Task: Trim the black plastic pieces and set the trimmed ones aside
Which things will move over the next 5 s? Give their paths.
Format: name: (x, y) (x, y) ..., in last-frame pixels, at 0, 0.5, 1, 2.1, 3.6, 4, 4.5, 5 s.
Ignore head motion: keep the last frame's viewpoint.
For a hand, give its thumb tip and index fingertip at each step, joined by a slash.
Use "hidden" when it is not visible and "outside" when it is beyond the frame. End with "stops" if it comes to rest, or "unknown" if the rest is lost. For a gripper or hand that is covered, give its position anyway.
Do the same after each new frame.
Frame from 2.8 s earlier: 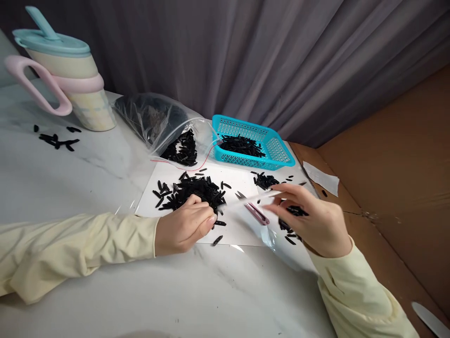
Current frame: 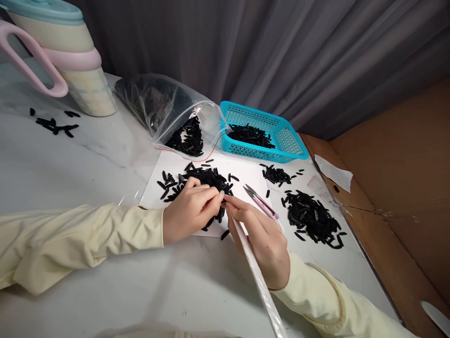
white-handled craft knife: (257, 274) (340, 241) (337, 231) (339, 226) (356, 225) (328, 218) (330, 222) (344, 265)
left hand: (221, 195)/(208, 212) (219, 193)/(212, 212) (222, 197)/(214, 214) (220, 200)/(217, 215) (221, 196)/(214, 215) (221, 200)/(217, 217) stops
right hand: (232, 218)/(224, 219) (250, 198)/(253, 209) (241, 208)/(246, 221) (240, 210)/(241, 216) (256, 204)/(268, 227) (247, 208)/(256, 226) (243, 212)/(247, 221) (241, 216)/(244, 226)

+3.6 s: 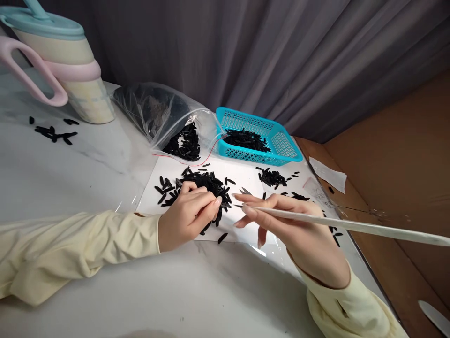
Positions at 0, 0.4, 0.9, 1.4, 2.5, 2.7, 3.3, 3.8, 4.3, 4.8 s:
white-handled craft knife: (341, 224) (316, 219) (319, 223) (332, 264) (257, 241) stops
small black plastic piece: hidden (226, 207) (225, 208) (225, 208) hidden hidden (232, 220) (232, 227) stops
left hand: (217, 200)/(210, 219) (216, 203)/(213, 220) (216, 204)/(212, 220) (216, 204)/(211, 222) (216, 209)/(214, 225) (219, 210)/(215, 225) (225, 221)/(222, 226) (225, 228)/(222, 232) (224, 227)/(229, 228) (226, 231)/(230, 229)
right hand: (249, 206)/(261, 229) (240, 210)/(249, 229) (237, 215)/(241, 223) (235, 219)/(238, 229) (261, 207)/(262, 202) (260, 208)/(257, 200) (243, 223)/(235, 221) (240, 220)/(239, 235) (244, 223)/(243, 235) (244, 228)/(246, 239)

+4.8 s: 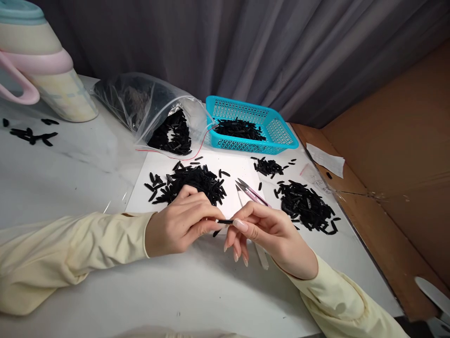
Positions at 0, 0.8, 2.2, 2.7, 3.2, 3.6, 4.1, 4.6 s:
pink thread snips: (252, 193) (252, 193) (252, 193) (252, 193) (252, 193) (248, 187) (262, 179) (229, 207)
small black plastic piece: (225, 222) (224, 221) (264, 188) hidden hidden hidden hidden hidden
left hand: (218, 224)/(223, 222) (216, 210)/(210, 228) (216, 206)/(205, 219) (215, 199)/(206, 217) (213, 200)/(203, 220) (213, 200)/(202, 221) (214, 200)/(206, 221) (213, 197)/(203, 216)
right hand: (236, 219)/(239, 231) (234, 226)/(227, 233) (258, 190)/(261, 192) (252, 208)/(239, 190) (262, 192)/(257, 186) (261, 193)/(255, 189) (277, 181)/(263, 169) (245, 217)/(239, 208)

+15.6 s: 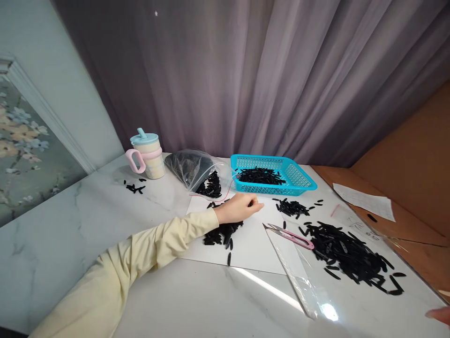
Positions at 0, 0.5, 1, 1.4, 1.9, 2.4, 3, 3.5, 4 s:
handful of black plastic pieces: hidden (232, 200) (234, 210) (226, 211) (227, 206) (229, 209) (228, 220) hidden hidden
small black plastic piece: hidden hidden hidden hidden hidden hidden (238, 227) (240, 240) (233, 244)
left hand: (263, 205)/(253, 211) (247, 193)/(239, 193) (246, 203)/(240, 200) (236, 204)/(232, 202) (236, 199)/(228, 202) (235, 196)/(228, 201) (238, 202)/(239, 213) (235, 237)/(224, 254) (234, 248)/(226, 263)

